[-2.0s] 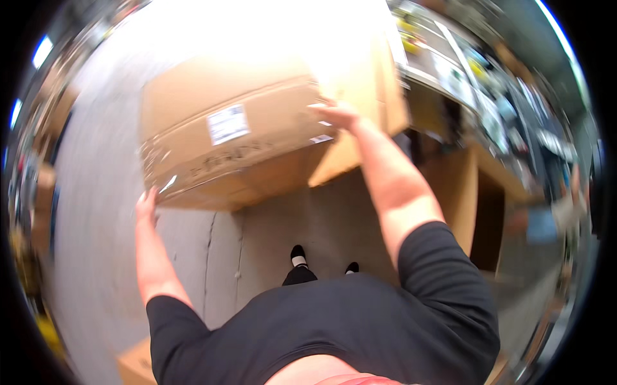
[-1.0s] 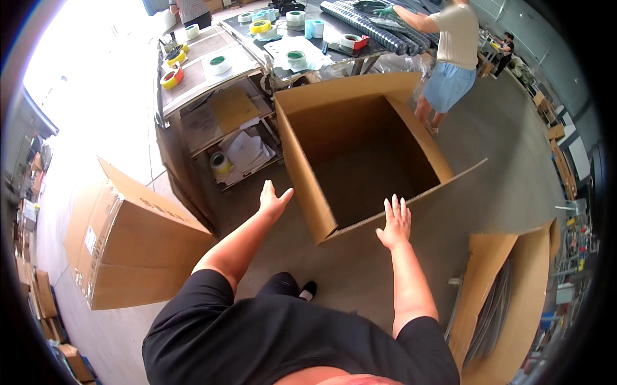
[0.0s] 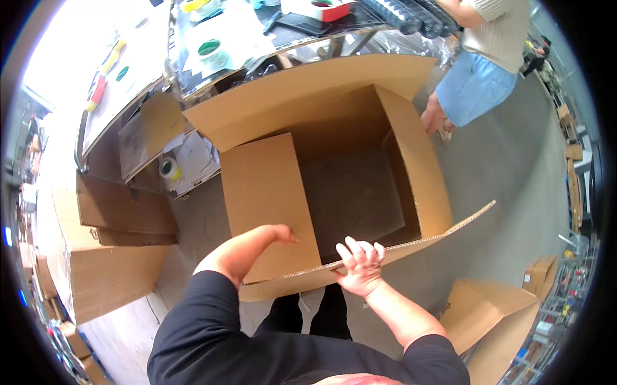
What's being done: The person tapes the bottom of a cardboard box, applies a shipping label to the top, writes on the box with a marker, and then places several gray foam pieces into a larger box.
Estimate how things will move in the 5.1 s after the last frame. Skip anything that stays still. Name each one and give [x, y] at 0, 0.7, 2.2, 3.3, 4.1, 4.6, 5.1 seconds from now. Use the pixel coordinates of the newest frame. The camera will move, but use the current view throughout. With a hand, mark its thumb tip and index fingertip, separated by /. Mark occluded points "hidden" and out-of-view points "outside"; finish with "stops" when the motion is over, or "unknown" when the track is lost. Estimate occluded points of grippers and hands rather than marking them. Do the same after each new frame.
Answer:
large plain cardboard box: [328, 183] [335, 178] [322, 201] [362, 230] [370, 208] [364, 212] [364, 212]
red tape dispenser with clear tape: [328, 10] [328, 10] [328, 10] [328, 10] [328, 10] [315, 30] [347, 31]
left hand: [299, 245]/[296, 236] [365, 229]/[359, 222] [219, 228]/[210, 238] [302, 152]/[292, 152] [343, 186]/[349, 171] [343, 194]/[354, 185] [345, 197]/[353, 188]
right hand: [334, 273]/[340, 248] [349, 294]/[348, 281] [375, 175]/[379, 165] [429, 286]/[435, 291] [394, 244]/[406, 249] [318, 30]/[338, 40] [355, 32]/[344, 34]

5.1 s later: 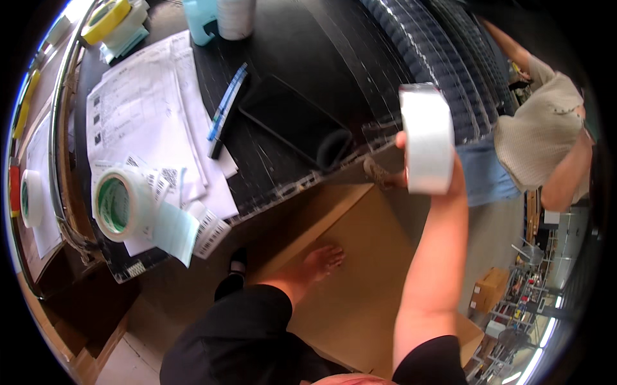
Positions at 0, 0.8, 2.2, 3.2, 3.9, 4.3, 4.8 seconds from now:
red tape dispenser with clear tape: [426, 138] [353, 271] [331, 258] [339, 260] [377, 306] [404, 329] [418, 344]
left hand: [332, 272]/[341, 261] [340, 238]/[346, 245] [294, 210]/[286, 215] [313, 214]/[316, 216] [333, 251]/[331, 233] [351, 270]/[352, 253] [340, 260]/[330, 247]
right hand: [433, 134]/[407, 118] [353, 277]/[359, 250] [336, 273]/[335, 253] [341, 272]/[340, 252] [377, 318]/[377, 303] [402, 337]/[403, 325] [416, 351]/[417, 342]

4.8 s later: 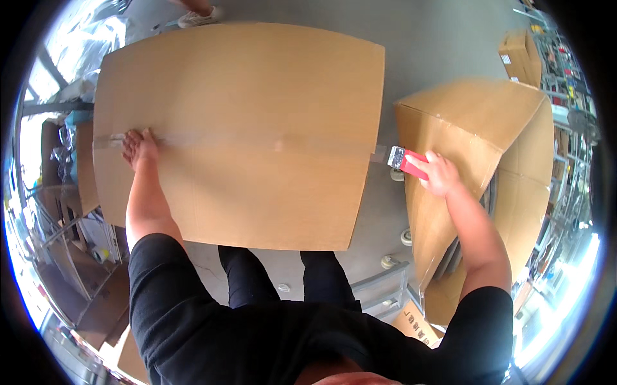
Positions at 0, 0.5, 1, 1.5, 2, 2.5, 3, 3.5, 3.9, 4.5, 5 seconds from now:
red tape dispenser with clear tape: [409, 163] [393, 155] [375, 164] [382, 181] [342, 211] [171, 236] [142, 240] [152, 214] [156, 207] [189, 214] [355, 221]
left hand: [147, 130]/[129, 130] [357, 156]/[359, 150] [347, 170]/[351, 153] [369, 151]/[367, 155] [278, 190]/[275, 188] [156, 204]/[173, 204] [120, 208]/[128, 213] [87, 176]/[94, 181] [116, 172]/[123, 176] [123, 186]/[110, 180] [295, 236]/[297, 214]
right hand: [425, 178]/[410, 157] [403, 167]/[388, 150] [387, 178]/[374, 159] [373, 180]/[368, 174] [356, 206]/[352, 180] [183, 252]/[166, 220] [160, 258]/[139, 232] [163, 228]/[147, 208] [163, 224]/[154, 203] [205, 231]/[184, 211] [369, 237]/[357, 219]

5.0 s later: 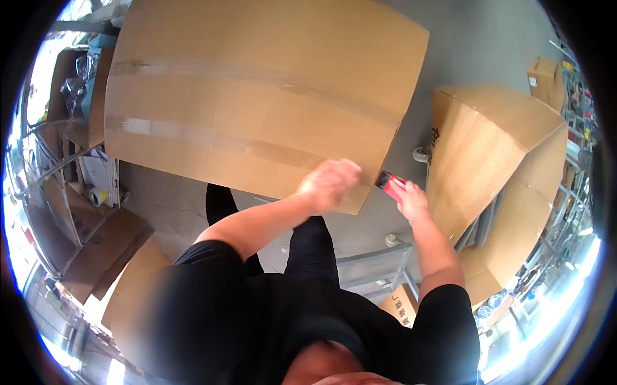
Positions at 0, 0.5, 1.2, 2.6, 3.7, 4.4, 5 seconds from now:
red tape dispenser with clear tape: [391, 187] [404, 210] [188, 191] [276, 211] [370, 222] [290, 214] [255, 236]
left hand: [338, 188]/[344, 166] [365, 197]/[366, 190] [183, 171]/[192, 176] [135, 151]/[122, 148] [200, 172]/[189, 142] [164, 172]/[161, 144] [127, 153]/[119, 142]
right hand: [402, 204]/[394, 185] [410, 215]/[411, 195] [205, 210]/[185, 182] [288, 233]/[274, 208] [367, 223]/[371, 215] [298, 200]/[299, 204] [261, 237]/[267, 225]

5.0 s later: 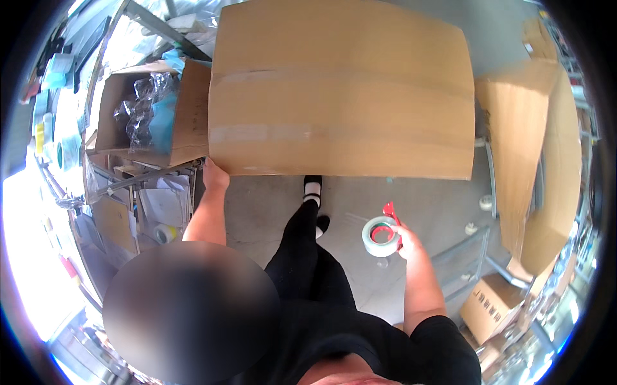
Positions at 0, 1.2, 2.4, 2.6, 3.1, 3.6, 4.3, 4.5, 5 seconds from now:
red tape dispenser with clear tape: [383, 232] [357, 204] [387, 266] [364, 247] [315, 232] [306, 232] [318, 254] [318, 255] [341, 281]
left hand: [220, 169]/[209, 158] [345, 158]/[340, 160] [269, 204]/[271, 201] [325, 208]/[325, 216] [314, 200]/[315, 207] [267, 137]/[259, 143] [253, 103]/[245, 105] [258, 111]/[255, 112] [248, 104]/[245, 98]
right hand: [392, 228]/[391, 219] [356, 232]/[366, 203] [393, 276]/[407, 262] [378, 263]/[387, 232] [320, 253]/[322, 225] [306, 251]/[310, 222] [317, 271]/[322, 246] [318, 273]/[323, 250] [337, 295]/[346, 279]

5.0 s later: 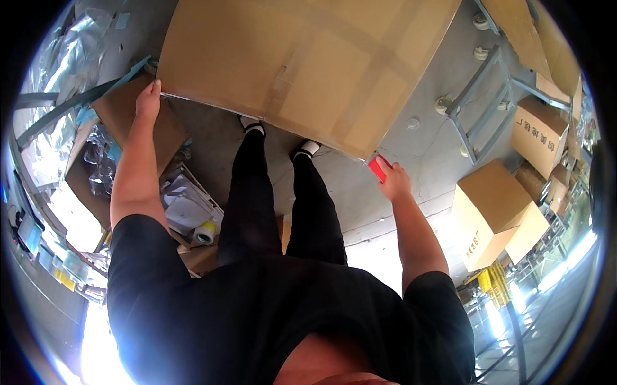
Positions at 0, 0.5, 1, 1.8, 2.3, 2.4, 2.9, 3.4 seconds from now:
red tape dispenser with clear tape: [379, 167] [372, 187] [425, 221] [417, 87] [380, 57] [376, 58] [377, 49] [368, 179]
left hand: [160, 82]/[157, 80] [189, 112]/[180, 101] [339, 227]/[328, 226] [423, 50]/[412, 64] unknown
right hand: [383, 184]/[382, 163] [369, 169]/[371, 166] [428, 209]/[428, 204] [406, 114]/[431, 85] [370, 74]/[384, 52] [368, 77]/[380, 55] [371, 66]/[384, 47] [359, 196]/[373, 173]

